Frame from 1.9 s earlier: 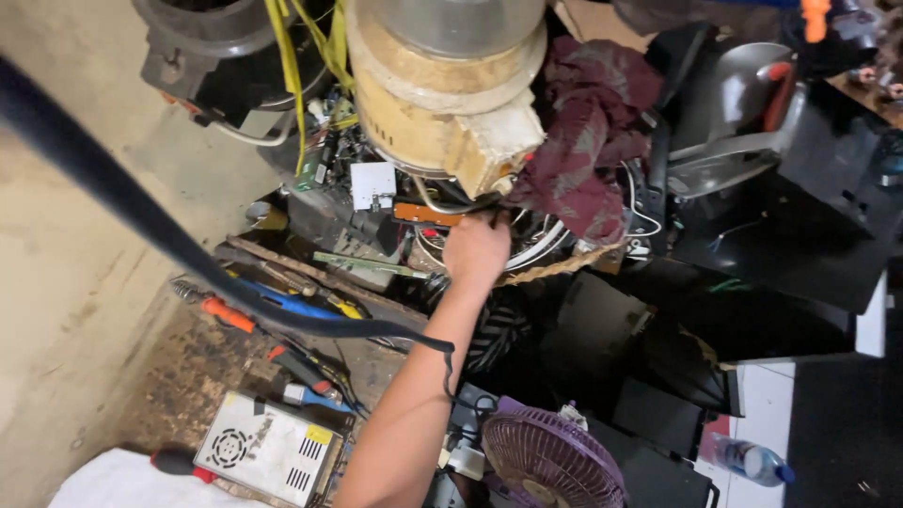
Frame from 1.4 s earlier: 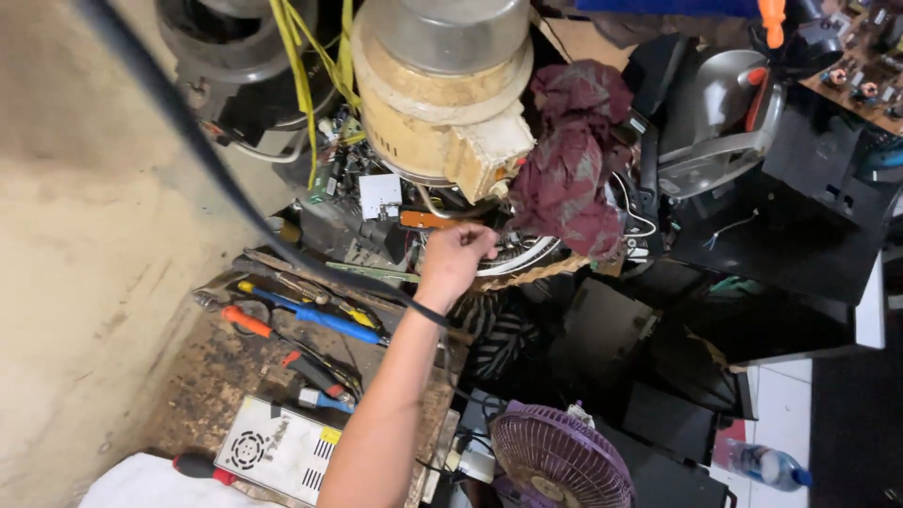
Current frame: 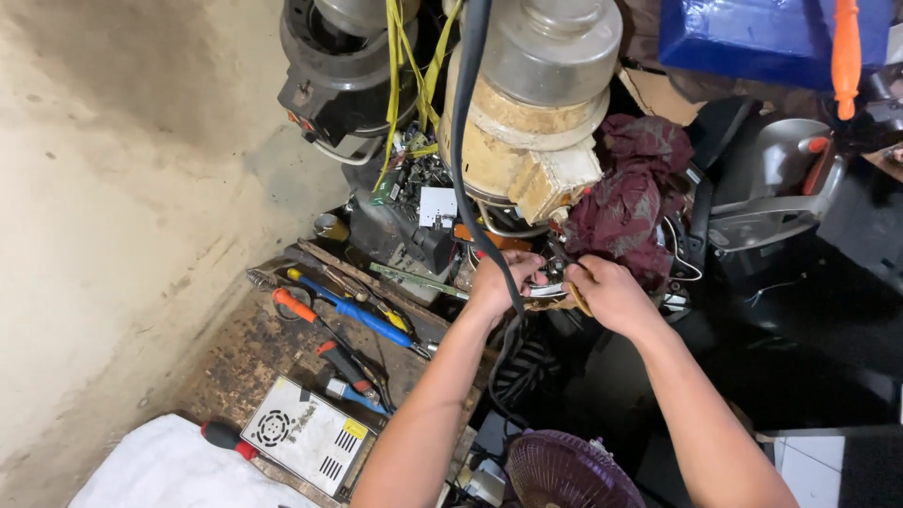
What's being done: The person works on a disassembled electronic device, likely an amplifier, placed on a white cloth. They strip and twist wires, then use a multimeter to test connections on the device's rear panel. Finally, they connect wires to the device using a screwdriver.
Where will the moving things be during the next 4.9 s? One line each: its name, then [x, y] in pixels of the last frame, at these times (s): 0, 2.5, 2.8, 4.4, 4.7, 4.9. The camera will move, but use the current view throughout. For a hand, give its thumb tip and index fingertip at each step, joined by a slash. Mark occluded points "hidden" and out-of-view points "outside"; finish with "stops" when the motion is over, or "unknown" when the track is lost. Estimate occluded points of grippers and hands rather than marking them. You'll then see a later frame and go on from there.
short thin black wire: [547, 270] hidden hidden hidden hidden outside
left hand: [539, 261]/[541, 261] outside outside outside outside outside

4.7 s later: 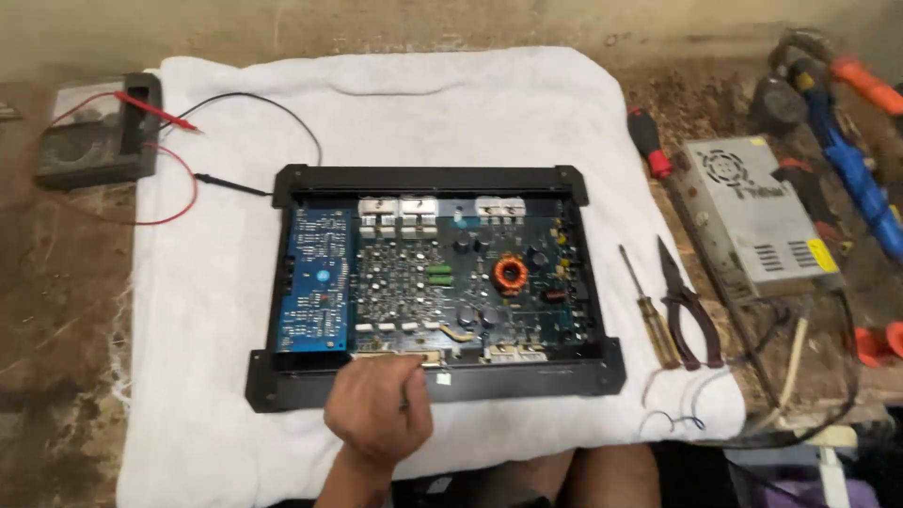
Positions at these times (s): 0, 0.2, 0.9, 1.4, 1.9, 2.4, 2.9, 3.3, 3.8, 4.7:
short thin black wire: hidden [470, 337] [493, 459] [533, 491] [527, 493] [534, 499] [540, 505] [479, 477] [548, 501] outside
yellow-handled wire cutters: hidden hidden [559, 481] [552, 496] [548, 490] [637, 451] [806, 428] outside hidden hidden
left hand: [412, 370]/[418, 362] [407, 376]/[409, 365] [490, 485]/[491, 460] outside/[529, 493] outside/[525, 490] outside outside [486, 478]/[484, 477] outside/[550, 504] outside

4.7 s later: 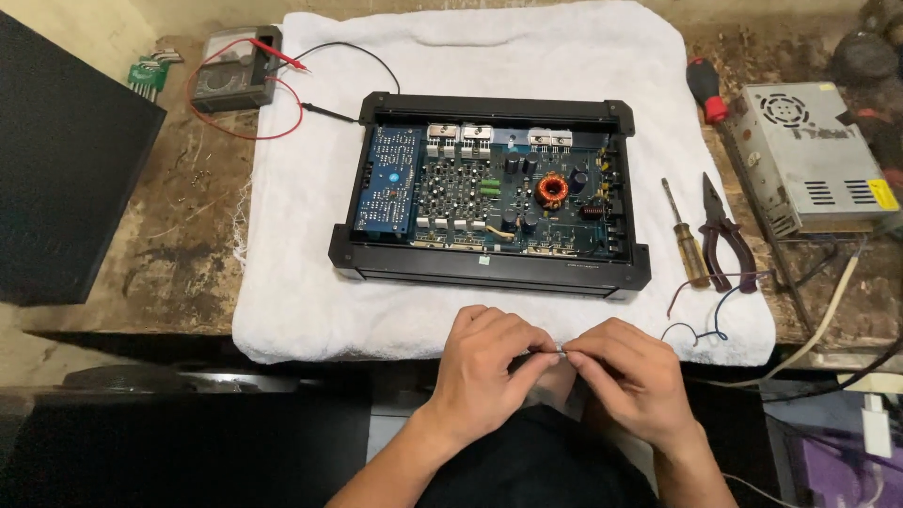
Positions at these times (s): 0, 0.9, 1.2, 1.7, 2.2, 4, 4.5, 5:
yellow-handled wire cutters: hidden hidden hidden hidden hidden [887, 291] [596, 396] [592, 389]
left hand: [558, 353]/[550, 353] [545, 366]/[543, 364] [541, 366]/[543, 369] [537, 345]/[531, 339] [540, 349]/[541, 346] [528, 341]/[547, 342] [543, 351]/[559, 355] [543, 357]/[558, 358]
right hand: [571, 355]/[566, 351] [562, 364]/[556, 368] [559, 362]/[556, 370] [586, 340]/[580, 361] [555, 360]/[549, 359] outside [588, 404]/[576, 409] [590, 400]/[570, 387]

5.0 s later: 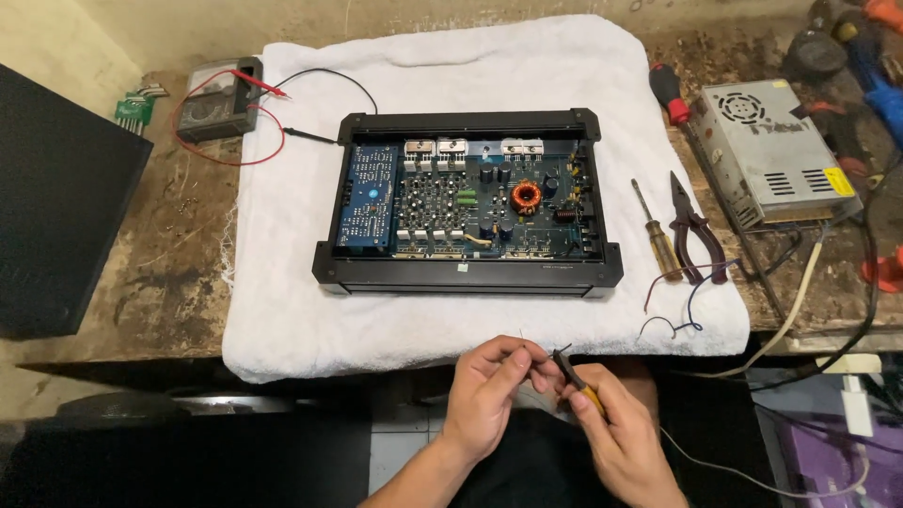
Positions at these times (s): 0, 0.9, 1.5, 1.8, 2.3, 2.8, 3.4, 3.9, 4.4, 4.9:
short thin black wire: [555, 353] [542, 323] [538, 318] [536, 319] [534, 319] [532, 321] [532, 320] [548, 330] [564, 340] [557, 345]
yellow-handled wire cutters: [578, 384] [563, 360] [562, 352] [561, 355] [560, 356] [558, 356] [556, 355] [651, 330] [605, 374] [594, 370]
left hand: [528, 355]/[544, 356] [533, 335]/[533, 321] [526, 325]/[525, 315] [523, 327]/[525, 317] [523, 329]/[525, 320] [521, 331]/[523, 322] [519, 331]/[520, 320] [531, 363]/[538, 366] [555, 349]/[559, 342] [552, 355]/[552, 351]
right hand: [577, 394]/[558, 383] [560, 374]/[560, 369] [560, 366]/[550, 350] [560, 368]/[556, 365] [559, 370]/[554, 361] [559, 371]/[557, 363] [555, 370]/[551, 357] [667, 313]/[647, 322] [601, 381]/[592, 359] [584, 373]/[598, 380]

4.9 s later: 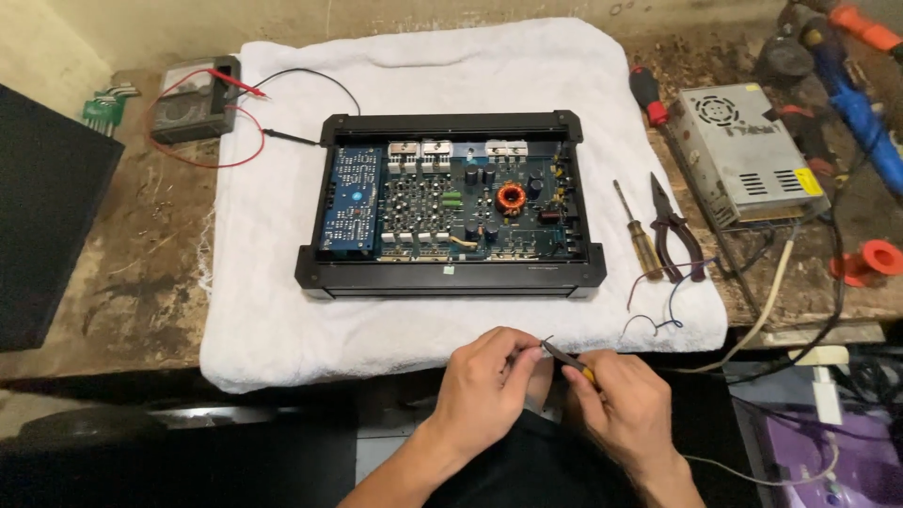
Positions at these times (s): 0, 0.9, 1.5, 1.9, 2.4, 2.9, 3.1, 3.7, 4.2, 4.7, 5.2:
short thin black wire: [542, 343] [577, 366] [563, 383] [563, 381] [563, 380] [567, 380] [566, 383] [532, 376] [552, 365] [554, 364] [561, 361]
yellow-handled wire cutters: [578, 367] [855, 229] stops
left hand: [537, 353]/[537, 349] [566, 374]/[569, 374] [559, 390]/[557, 382] [559, 388]/[561, 375] [558, 387]/[550, 386] [561, 385]/[559, 384] [562, 391]/[554, 387] [553, 384]/[545, 382] [552, 373]/[550, 366] stops
right hand: [569, 370]/[582, 377] [763, 282]/[754, 254] [573, 390]/[573, 382] [566, 389]/[569, 381] [571, 385]/[571, 379] [578, 383]/[577, 381] [576, 382]/[574, 385] [534, 399]/[536, 344] [556, 383]/[557, 360] [558, 385]/[558, 365] [573, 363]/[577, 356]

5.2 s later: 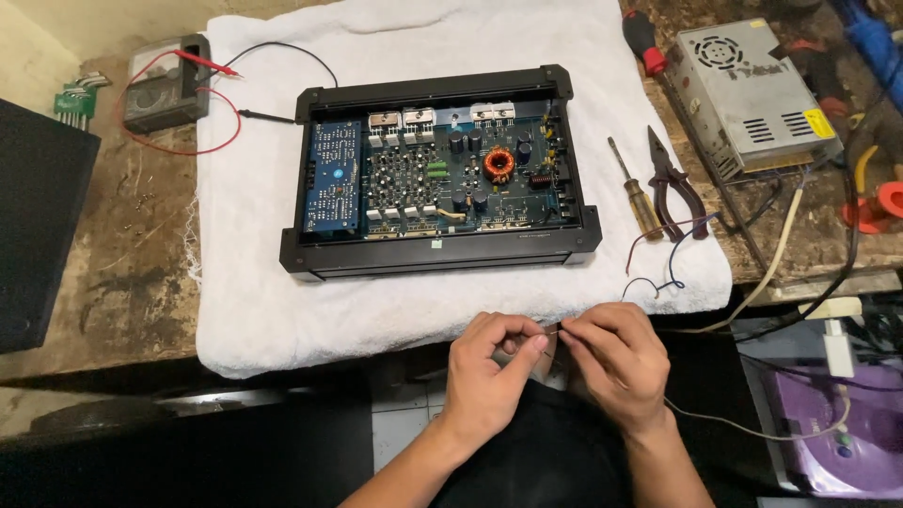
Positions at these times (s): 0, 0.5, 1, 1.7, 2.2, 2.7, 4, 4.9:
right hand: [564, 330]/[568, 323] [557, 323]/[553, 319] [554, 331]/[557, 320] [559, 333]/[557, 335] [571, 340]/[576, 325] [559, 339]/[563, 330] [554, 327]/[550, 332] [551, 330]/[548, 331]

